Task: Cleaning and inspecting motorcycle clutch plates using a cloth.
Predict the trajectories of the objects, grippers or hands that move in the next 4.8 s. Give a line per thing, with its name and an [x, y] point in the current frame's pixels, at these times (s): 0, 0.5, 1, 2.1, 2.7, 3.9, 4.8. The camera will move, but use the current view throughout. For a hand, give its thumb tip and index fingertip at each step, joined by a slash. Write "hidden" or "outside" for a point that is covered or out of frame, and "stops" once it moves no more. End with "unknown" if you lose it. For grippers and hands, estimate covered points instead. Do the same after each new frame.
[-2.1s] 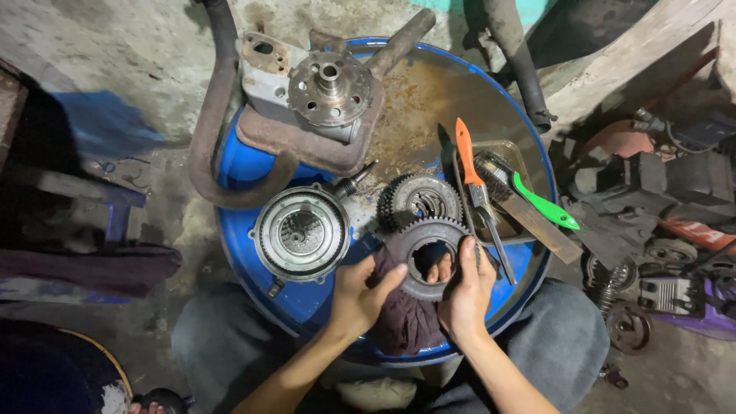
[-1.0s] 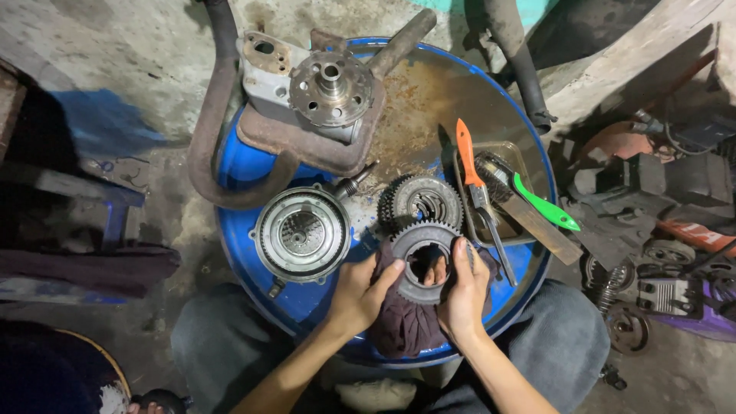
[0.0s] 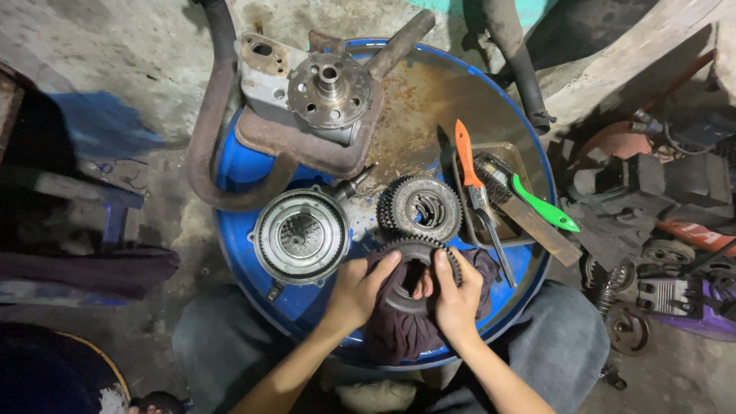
dark toothed metal gear ring: [415, 275] [430, 268] [428, 269] [418, 278] [427, 276] [434, 261] [419, 264]
left hand: [396, 254]/[383, 285] [408, 282]/[405, 275] [418, 295]/[403, 265] [394, 265]/[389, 269] [393, 262]/[393, 267] [403, 278]/[396, 275] [388, 272]/[388, 280]
right hand: [437, 251]/[428, 287] [455, 238]/[442, 261] [457, 243]/[439, 251] [439, 246]/[427, 266] [438, 244]/[432, 262] [468, 235]/[432, 249] [444, 246]/[427, 265]

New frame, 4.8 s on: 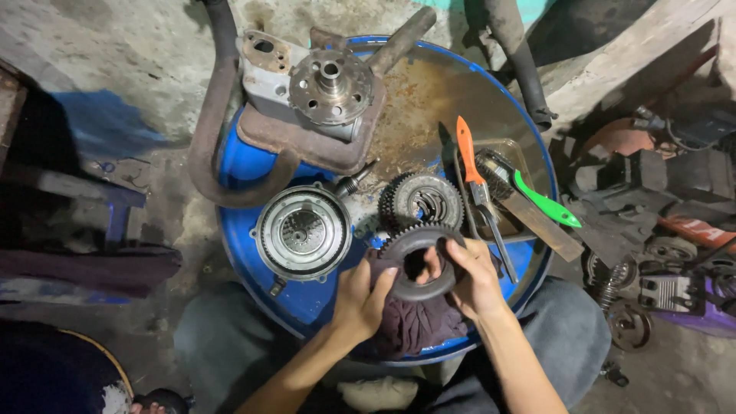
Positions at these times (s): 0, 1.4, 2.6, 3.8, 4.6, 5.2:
left hand: [390, 269]/[389, 277] [392, 270]/[377, 288] [391, 271]/[380, 286] [393, 267]/[392, 270] [394, 266]/[385, 279] [397, 268]/[384, 282]
right hand: [446, 243]/[428, 262] [453, 233]/[434, 252] [447, 233]/[433, 278] [449, 236]/[426, 257] [452, 232]/[445, 257] [460, 227]/[444, 264]

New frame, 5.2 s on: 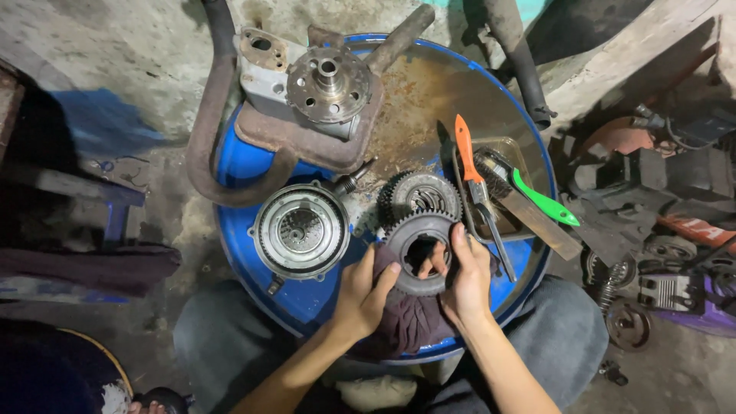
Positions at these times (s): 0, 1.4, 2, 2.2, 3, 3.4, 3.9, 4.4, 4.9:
dark toothed metal gear ring: [425, 254] [417, 260] [414, 277] [417, 268] [409, 273] [406, 287] [407, 291] [402, 298] [406, 290]
dark purple cloth: [407, 313] [408, 314] [403, 324] [402, 320] [400, 324] [381, 292] [396, 280] stops
left hand: [395, 265]/[382, 279] [388, 263]/[381, 274] [384, 270]/[376, 284] [391, 258]/[390, 266] [356, 248]/[366, 242] [352, 275]/[382, 226] [390, 258]/[407, 241] [408, 264]/[401, 247] [382, 265]/[398, 230]
right hand: [458, 224]/[441, 262] [446, 233]/[432, 266] [422, 247]/[425, 283] [436, 237]/[429, 266] [433, 249]/[418, 241] [429, 258]/[410, 279] [431, 251]/[401, 254] [410, 260]/[395, 268] [440, 242]/[408, 252]

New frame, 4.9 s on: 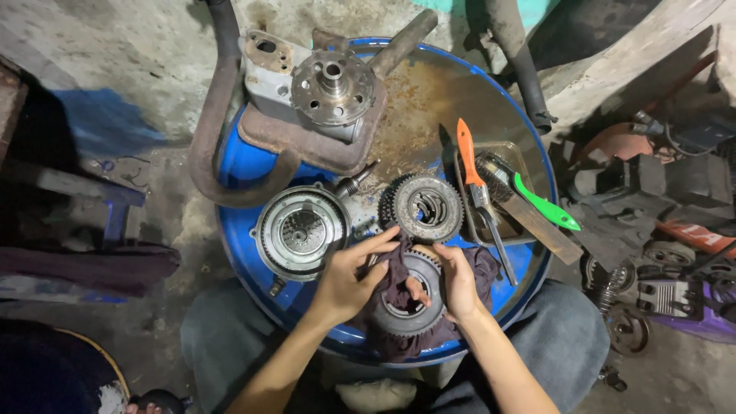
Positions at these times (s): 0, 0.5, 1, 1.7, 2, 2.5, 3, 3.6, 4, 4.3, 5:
dark toothed metal gear ring: [407, 292] [405, 296] [415, 287] [430, 280] [430, 277] [424, 280] [409, 270] [420, 263] [443, 272] [425, 261] [434, 259]
dark purple cloth: [393, 284] [394, 285] [400, 290] [395, 311] [401, 310] [402, 314] [396, 316] [409, 311] [423, 282] [408, 296] [419, 283]
left hand: [383, 267]/[400, 232] [403, 259]/[402, 243] [394, 256]/[401, 234] [391, 259]/[399, 254] [384, 264]/[406, 261] [386, 264]/[413, 266] [370, 257]/[398, 252] [408, 288]/[423, 256] [426, 307]/[455, 285] [411, 279]/[415, 235] [417, 303]/[439, 271]
right hand: [441, 244]/[409, 254] [433, 247]/[401, 257] [447, 250]/[425, 268] [457, 241]/[450, 252] [449, 241]/[459, 259] [429, 246]/[449, 248] [386, 278]/[411, 222] [409, 294]/[439, 222] [467, 262]/[416, 246] [424, 294]/[431, 218] [452, 265]/[413, 216]

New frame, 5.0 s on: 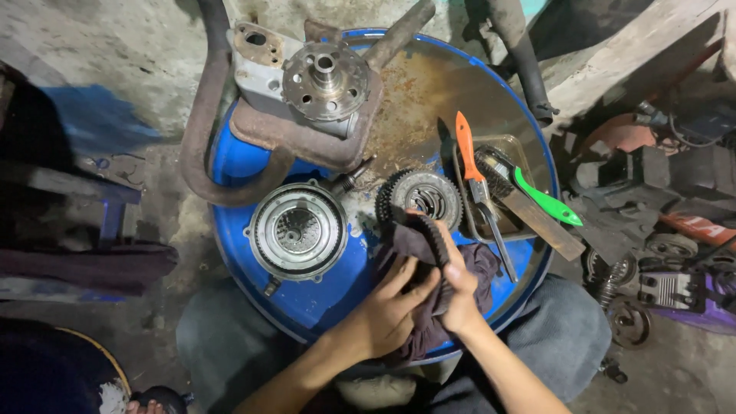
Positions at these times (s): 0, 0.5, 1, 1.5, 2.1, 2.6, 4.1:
dark toothed metal gear ring: [430, 260] [409, 267] [401, 272] [447, 252] [465, 250] [456, 257] [449, 262]
dark purple cloth: [416, 283] [407, 322] [403, 334] [424, 306] [429, 302] [421, 302] [409, 302]
left hand: [414, 304]/[436, 271] [424, 295]/[420, 248] [425, 290]/[431, 245] [436, 308]/[443, 255] [430, 301]/[445, 282] [410, 280]/[420, 250] [403, 291]/[417, 247]
right hand: [449, 266]/[409, 215] [399, 315]/[415, 219] [369, 309]/[410, 220] [451, 271]/[445, 207] [528, 246]/[452, 207] [516, 256]/[442, 213] [494, 241]/[443, 237]

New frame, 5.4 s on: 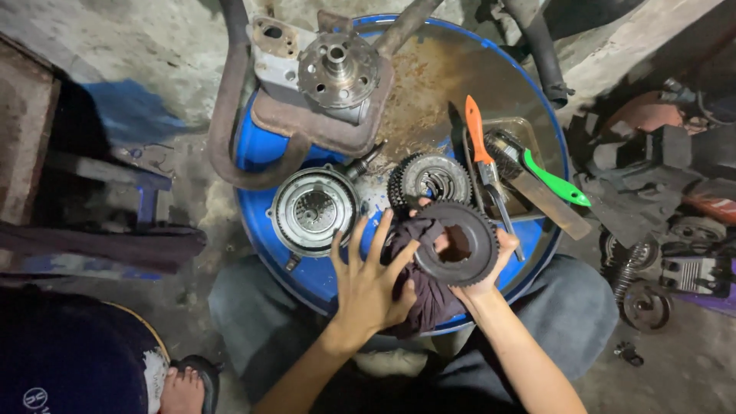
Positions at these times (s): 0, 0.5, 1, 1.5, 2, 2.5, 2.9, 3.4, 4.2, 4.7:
dark purple cloth: [419, 282] [423, 280] [412, 274] [433, 252] [424, 268] [416, 267] [435, 259] [411, 274] [424, 267] [422, 271]
left hand: [409, 279]/[418, 244] [430, 280]/[449, 253] [413, 262]/[426, 217] [442, 286]/[466, 247] [417, 290]/[436, 269] [418, 256]/[430, 222] [439, 301]/[473, 270] [397, 269]/[413, 259] [429, 291]/[453, 260] [412, 286]/[425, 280]
right hand: [504, 224]/[445, 209] [507, 224]/[468, 238] [501, 221]/[468, 236] [496, 227]/[437, 220] [498, 220]/[442, 205] [492, 227]/[454, 227] [492, 227]/[440, 223] [493, 225]/[445, 213] [488, 227]/[434, 218] [494, 226]/[435, 212]

